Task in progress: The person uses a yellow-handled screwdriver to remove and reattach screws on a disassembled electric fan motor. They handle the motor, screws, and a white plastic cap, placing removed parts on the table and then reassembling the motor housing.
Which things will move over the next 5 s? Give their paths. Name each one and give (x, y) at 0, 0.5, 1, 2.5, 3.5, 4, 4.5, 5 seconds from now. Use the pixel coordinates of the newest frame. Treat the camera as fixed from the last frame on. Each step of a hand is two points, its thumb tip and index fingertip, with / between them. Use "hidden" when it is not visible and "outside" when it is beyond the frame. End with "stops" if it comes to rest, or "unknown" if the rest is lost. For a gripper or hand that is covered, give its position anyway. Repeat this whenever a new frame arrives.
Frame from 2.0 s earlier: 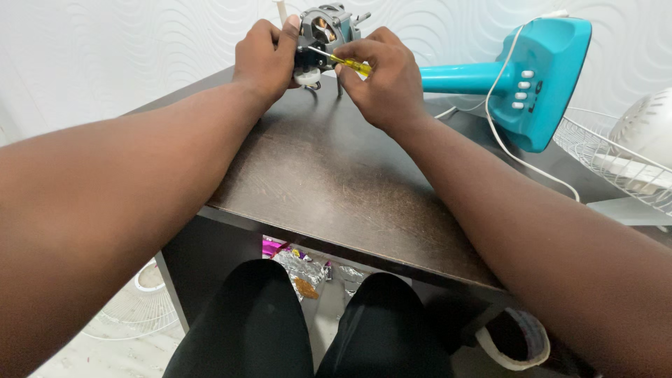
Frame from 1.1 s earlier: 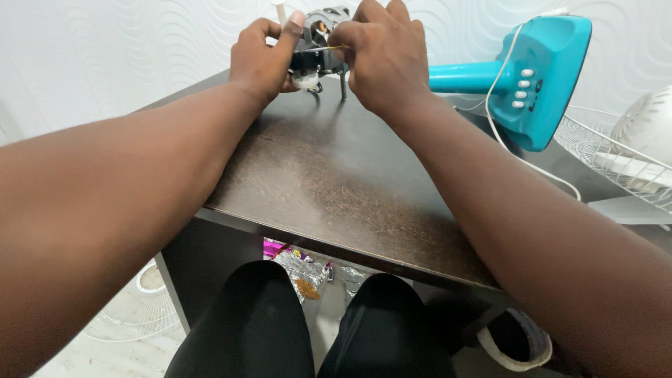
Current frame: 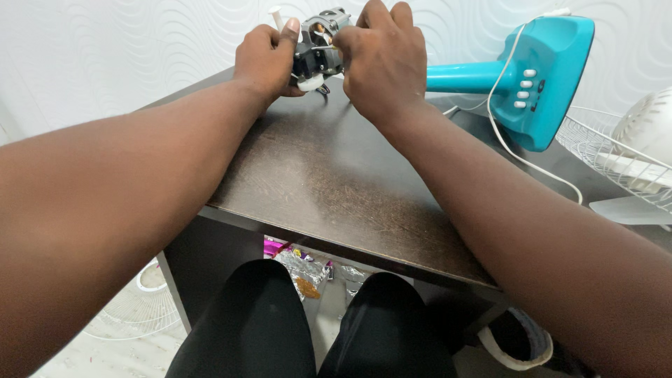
metal fan motor: (320, 43) (324, 45) (324, 44) (313, 44) (312, 56) (315, 61) (313, 67) (317, 68)
yellow-handled screwdriver: (338, 48) (341, 45) (335, 51) (344, 75) (360, 80) (372, 74) (375, 75) (370, 70)
black gearbox cover with white knob: (295, 58) (298, 59) (299, 60) (300, 73) (319, 86) (337, 87) (343, 83) (349, 80)
left hand: (296, 20)/(291, 48) (299, 19)/(291, 49) (299, 21)/(292, 50) (313, 55)/(312, 51) (319, 55)/(289, 51) (336, 72)/(284, 60) (333, 96)/(289, 45) (331, 106)/(301, 35)
right hand: (349, 44)/(339, 43) (351, 51)/(345, 46) (344, 55)/(337, 48) (322, 81)/(339, 72) (349, 95)/(344, 76) (365, 89)/(361, 76) (353, 75)/(357, 82) (372, 76)/(371, 82)

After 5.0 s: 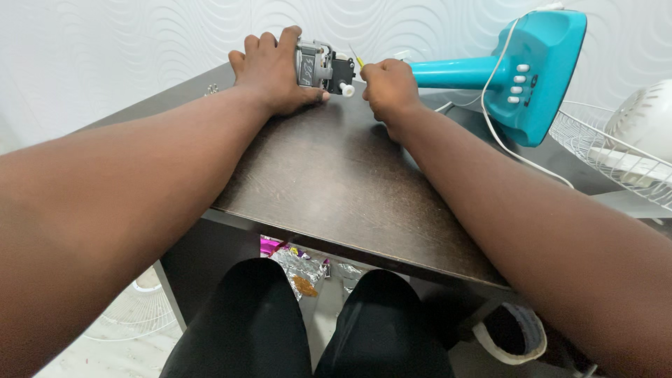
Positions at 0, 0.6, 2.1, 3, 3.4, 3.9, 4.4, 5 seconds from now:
left hand: (324, 103)/(293, 31) (319, 97)/(285, 34) (314, 97)/(285, 34) stops
right hand: (365, 72)/(365, 78) (370, 70)/(365, 87) (362, 68)/(371, 95) (362, 80)/(367, 65) (359, 68)/(371, 49) (354, 69)/(370, 43) (366, 84)/(367, 72) (360, 88)/(367, 77)

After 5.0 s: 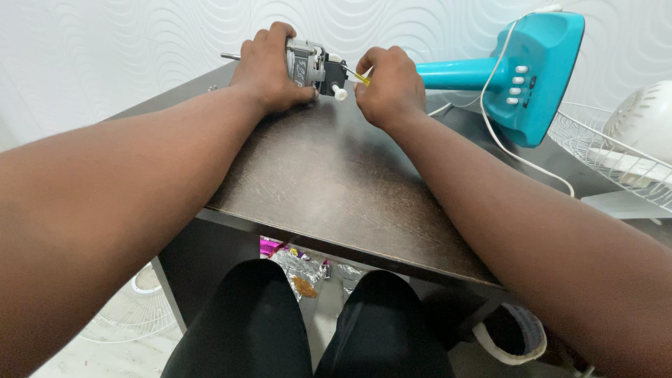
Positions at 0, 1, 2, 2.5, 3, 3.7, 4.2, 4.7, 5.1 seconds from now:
yellow-handled screwdriver: (363, 79) (380, 48) (390, 56) (392, 58) (381, 59) (391, 53) (364, 69) (367, 73) (362, 80)
left hand: (310, 96)/(289, 33) (307, 91)/(326, 51) (327, 100)/(334, 58) (327, 107)/(337, 58) (331, 106)/(334, 60) (335, 101)/(339, 60) (335, 101)/(341, 63) (326, 98)/(331, 72) (326, 90)/(324, 81)
right hand: (359, 89)/(366, 77) (363, 49)/(357, 67) (369, 55)/(374, 50) (367, 56)/(374, 51) (357, 62)/(355, 55) (370, 60)/(362, 60) (338, 75)/(339, 82) (351, 86)/(353, 95) (353, 96)/(359, 103)

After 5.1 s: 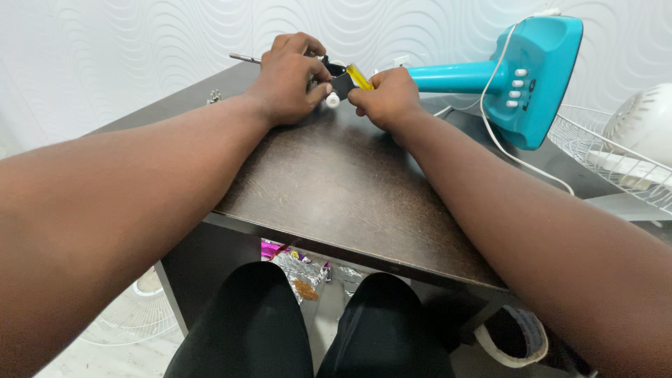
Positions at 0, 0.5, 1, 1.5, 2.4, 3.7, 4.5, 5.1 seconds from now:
yellow-handled screwdriver: (363, 83) (364, 73) (354, 74) (344, 73) (332, 80) (366, 70) (374, 75) (370, 93)
black gearbox cover with white knob: (340, 88) (338, 91) (336, 105) (335, 107) (333, 109) (340, 109) (340, 109) (341, 101)
small metal screw: hidden hidden hidden (317, 83) (195, 105) hidden (210, 107) (210, 107)
left hand: (327, 92)/(325, 84) (329, 85)/(324, 83) (328, 87)/(333, 77) (315, 83)/(312, 77) (197, 100)/(199, 99) (285, 85)/(281, 79) (322, 102)/(317, 104) (324, 97)/(320, 96)
right hand: (354, 98)/(360, 105) (354, 92)/(360, 101) (335, 86)/(340, 92) (332, 90)/(333, 89) (329, 94)/(331, 96) (358, 87)/(358, 87) (359, 85)/(360, 101) (361, 102)/(368, 108)

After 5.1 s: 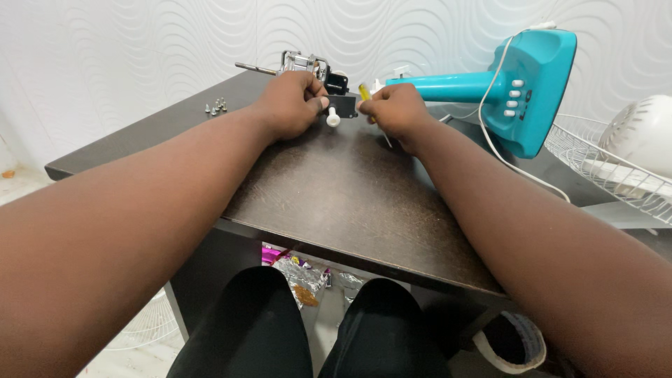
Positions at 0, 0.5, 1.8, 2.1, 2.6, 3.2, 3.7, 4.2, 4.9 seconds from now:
yellow-handled screwdriver: (369, 101) (361, 127) (443, 141) stops
black gearbox cover with white knob: (340, 107) (339, 101) (377, 91) (386, 92) (415, 94) (428, 100) (467, 115) (553, 148) (617, 204)
left hand: (324, 103)/(320, 101) (324, 98)/(319, 99) (362, 86)/(357, 85) (367, 92)/(365, 92) (403, 90)/(399, 93) (411, 98)/(410, 93) (450, 108)/(448, 104) (538, 137)/(537, 135) (592, 196)/(589, 187)
right hand: (359, 108)/(367, 114) (354, 122)/(362, 120) (372, 100)/(372, 119) (382, 102)/(385, 110) (430, 83)/(423, 105) (438, 105)/(435, 105) (484, 121)/(491, 119) (571, 160)/(575, 160) (638, 218)/(646, 211)

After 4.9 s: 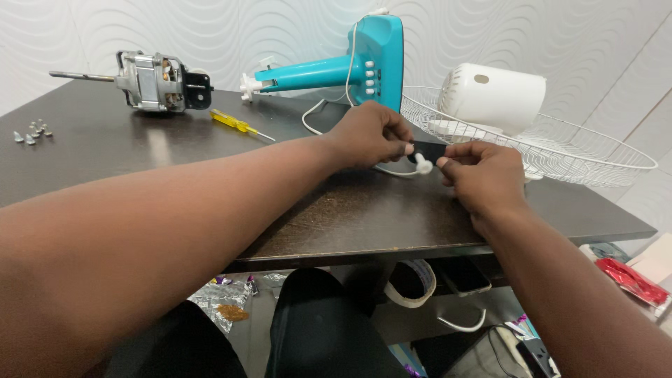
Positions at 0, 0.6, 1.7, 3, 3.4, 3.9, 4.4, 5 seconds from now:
black gearbox cover with white knob: (426, 153) (421, 155) (421, 158) (423, 155) (423, 154) (407, 153) (394, 154) (394, 154)
white power cord: (315, 130) (355, 153) (293, 127) stops
left hand: (409, 150)/(407, 143) (342, 151)/(350, 141) (406, 151)/(402, 151) (408, 149)/(402, 145) (404, 147)/(401, 142) (375, 121)/(370, 119) (279, 105)/(275, 103) (206, 83)/(202, 82)
right hand: (439, 161)/(443, 154) (434, 164)/(438, 161) (439, 164)/(440, 161) (439, 161)/(445, 158) (439, 158)/(446, 158) (418, 136)/(424, 135) (321, 113)/(329, 108) (226, 120)/(237, 114)

